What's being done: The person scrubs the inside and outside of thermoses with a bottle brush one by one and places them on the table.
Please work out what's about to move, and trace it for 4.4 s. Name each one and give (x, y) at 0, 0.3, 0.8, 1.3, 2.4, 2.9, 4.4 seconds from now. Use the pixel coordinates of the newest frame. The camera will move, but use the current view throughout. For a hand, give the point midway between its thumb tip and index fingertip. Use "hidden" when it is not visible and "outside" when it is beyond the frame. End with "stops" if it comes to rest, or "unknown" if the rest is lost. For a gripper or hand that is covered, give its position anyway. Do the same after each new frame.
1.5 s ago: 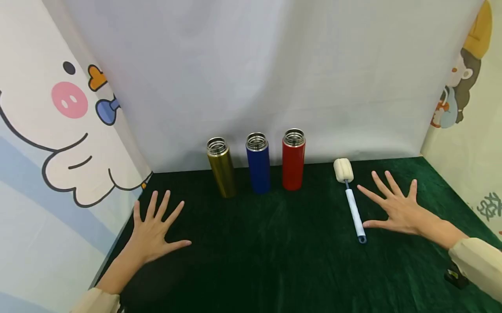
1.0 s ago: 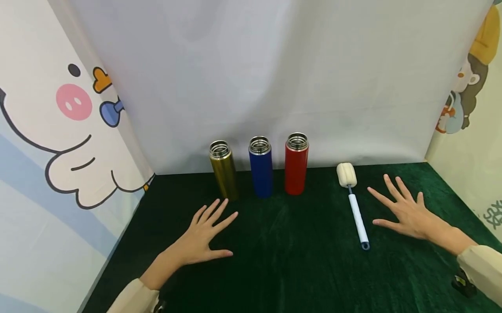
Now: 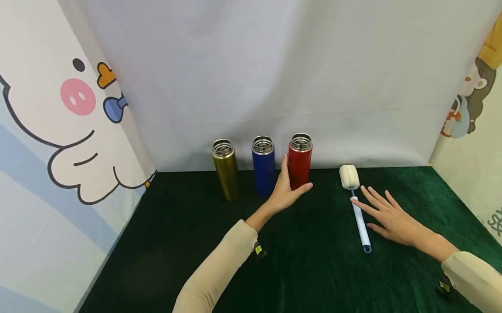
red thermos: (300, 163) (299, 164) (300, 167) (299, 183) (272, 215) hidden (272, 215)
sponge bottle brush with light blue handle: (356, 208) (356, 208) (356, 208) (356, 207) (356, 195) (351, 181) (362, 169)
left hand: (291, 167) (293, 159) (293, 161) (291, 176) (266, 205) unknown
right hand: (349, 210) (348, 213) (348, 204) (348, 206) (346, 194) (343, 177) (355, 164)

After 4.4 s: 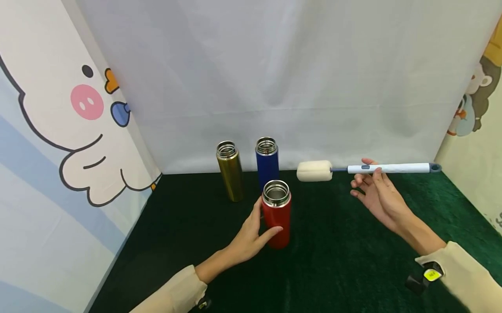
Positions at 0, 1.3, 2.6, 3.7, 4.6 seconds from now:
red thermos: (277, 215) (276, 216) (282, 206) (281, 204) (285, 209)
sponge bottle brush with light blue handle: (366, 169) (340, 157) (304, 130) (283, 161) (291, 185)
left hand: (269, 205) (270, 205) (276, 196) (276, 196) (280, 201)
right hand: (359, 164) (351, 144) (300, 113) (276, 150) (286, 167)

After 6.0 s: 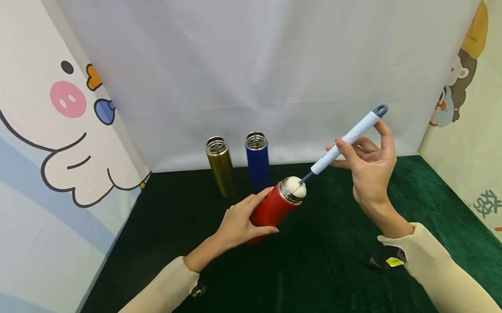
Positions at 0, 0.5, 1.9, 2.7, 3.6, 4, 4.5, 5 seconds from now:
sponge bottle brush with light blue handle: (324, 163) (325, 170) (298, 190) (334, 169) (330, 178) (325, 181) (310, 189) (303, 187)
right hand: (343, 132) (343, 140) (298, 175) (349, 144) (344, 156) (341, 157) (323, 169) (319, 165)

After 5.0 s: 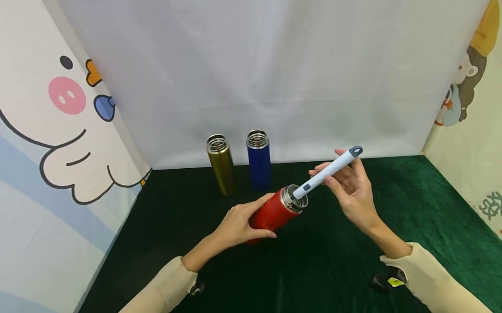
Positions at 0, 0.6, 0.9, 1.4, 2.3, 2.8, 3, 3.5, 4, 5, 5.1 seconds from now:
sponge bottle brush with light blue handle: (305, 188) (294, 195) (303, 184) (308, 176) (314, 173) (313, 172) (297, 187) (292, 188) (303, 172) (305, 178) (306, 178)
right hand: (322, 165) (297, 184) (318, 158) (317, 150) (334, 143) (329, 142) (311, 159) (296, 175) (315, 145) (317, 148) (321, 146)

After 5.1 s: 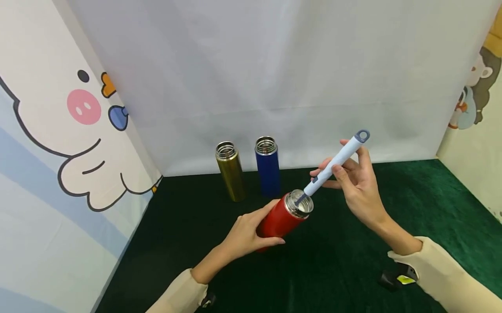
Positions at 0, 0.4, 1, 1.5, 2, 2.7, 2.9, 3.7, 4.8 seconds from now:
sponge bottle brush with light blue handle: (315, 183) (324, 179) (342, 169) (350, 166) (400, 138) (383, 166) (380, 171) (357, 161) (370, 186)
right hand: (330, 152) (341, 146) (361, 138) (370, 136) (421, 115) (400, 139) (399, 144) (387, 148) (393, 166)

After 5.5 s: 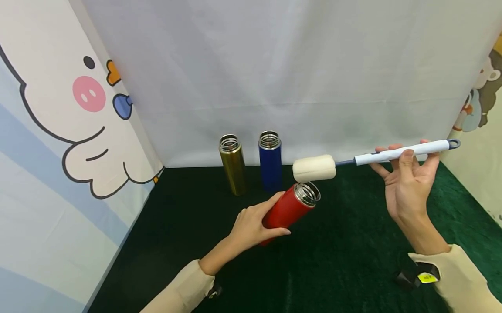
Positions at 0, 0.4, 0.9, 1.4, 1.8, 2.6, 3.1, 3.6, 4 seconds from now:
red thermos: (289, 210) (284, 209) (281, 204) (288, 215) (282, 212) (293, 232) (285, 217) (288, 222) (294, 232)
sponge bottle brush with light blue handle: (372, 157) (379, 167) (380, 174) (356, 174) (350, 204) (337, 182) (344, 205) (342, 206) (334, 183)
left hand: (281, 207) (279, 205) (278, 200) (280, 202) (271, 200) (278, 212) (270, 203) (273, 208) (280, 215)
right hand: (405, 144) (412, 150) (405, 158) (377, 166) (364, 183) (352, 175) (357, 187) (355, 188) (348, 181)

